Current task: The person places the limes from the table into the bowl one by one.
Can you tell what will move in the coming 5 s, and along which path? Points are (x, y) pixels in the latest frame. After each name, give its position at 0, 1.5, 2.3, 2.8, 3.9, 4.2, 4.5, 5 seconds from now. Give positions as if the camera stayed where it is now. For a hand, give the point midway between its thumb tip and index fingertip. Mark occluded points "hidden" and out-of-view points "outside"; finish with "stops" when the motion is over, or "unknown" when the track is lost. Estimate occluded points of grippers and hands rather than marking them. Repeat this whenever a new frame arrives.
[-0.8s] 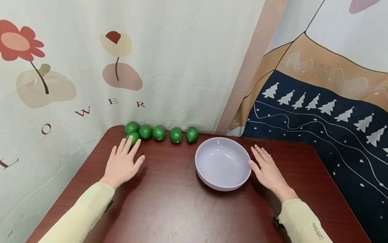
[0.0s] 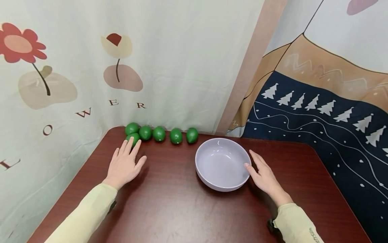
green lime: (133, 140) (133, 140) (133, 140) (133, 140) (136, 142) (137, 143) stops
left hand: (137, 149) (129, 143) (128, 141) (128, 141) (130, 142) (132, 144) (132, 144) (134, 146)
right hand: (243, 157) (242, 166) stops

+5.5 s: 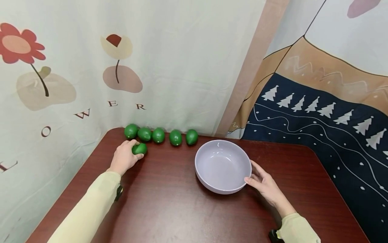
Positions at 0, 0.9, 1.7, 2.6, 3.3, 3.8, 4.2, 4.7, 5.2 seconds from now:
green lime: (139, 150) (144, 152) (149, 150) (159, 146) (168, 145) (177, 145) (187, 147) (198, 152) (202, 156)
left hand: (135, 150) (139, 152) (145, 149) (155, 145) (164, 144) (174, 145) (183, 147) (195, 153) (200, 157)

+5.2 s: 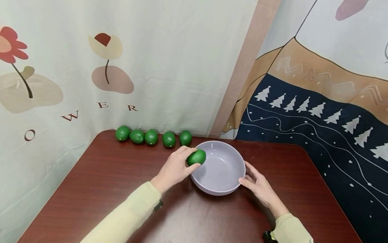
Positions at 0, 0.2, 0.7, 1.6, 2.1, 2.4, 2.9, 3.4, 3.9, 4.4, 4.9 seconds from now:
green lime: (196, 158) (198, 159) (201, 161) (205, 168) (206, 169) (206, 169) (205, 170) (205, 170) (206, 171) stops
left hand: (194, 159) (195, 160) (199, 164) (203, 170) stops

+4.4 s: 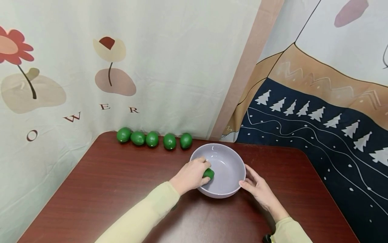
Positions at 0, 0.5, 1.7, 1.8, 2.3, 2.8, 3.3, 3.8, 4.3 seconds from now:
left hand: (204, 175) (204, 172) (189, 151) (187, 150) (181, 147) (181, 145) (182, 143) stops

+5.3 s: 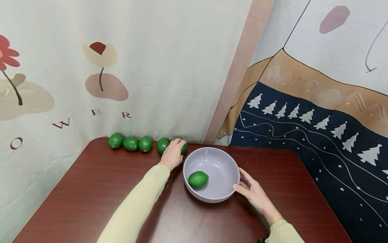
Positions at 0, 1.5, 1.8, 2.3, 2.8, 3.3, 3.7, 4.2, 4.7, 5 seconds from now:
green lime: (182, 148) (179, 156) (178, 157) (177, 157) (177, 155) (178, 153) (179, 151) (183, 149) (189, 148) (193, 150)
left hand: (179, 150) (176, 157) (175, 158) (174, 158) (174, 156) (175, 153) (177, 151) (181, 148) (187, 148) (190, 150)

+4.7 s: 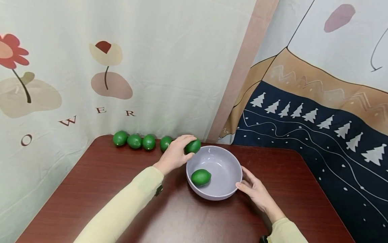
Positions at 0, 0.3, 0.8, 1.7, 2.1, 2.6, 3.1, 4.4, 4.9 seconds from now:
green lime: (192, 146) (196, 148) (200, 152) (202, 158) (202, 161) (201, 162) (201, 164) stops
left hand: (190, 147) (193, 148) (197, 153) (198, 160) (198, 162) (196, 163) (195, 164) (198, 162) (194, 158)

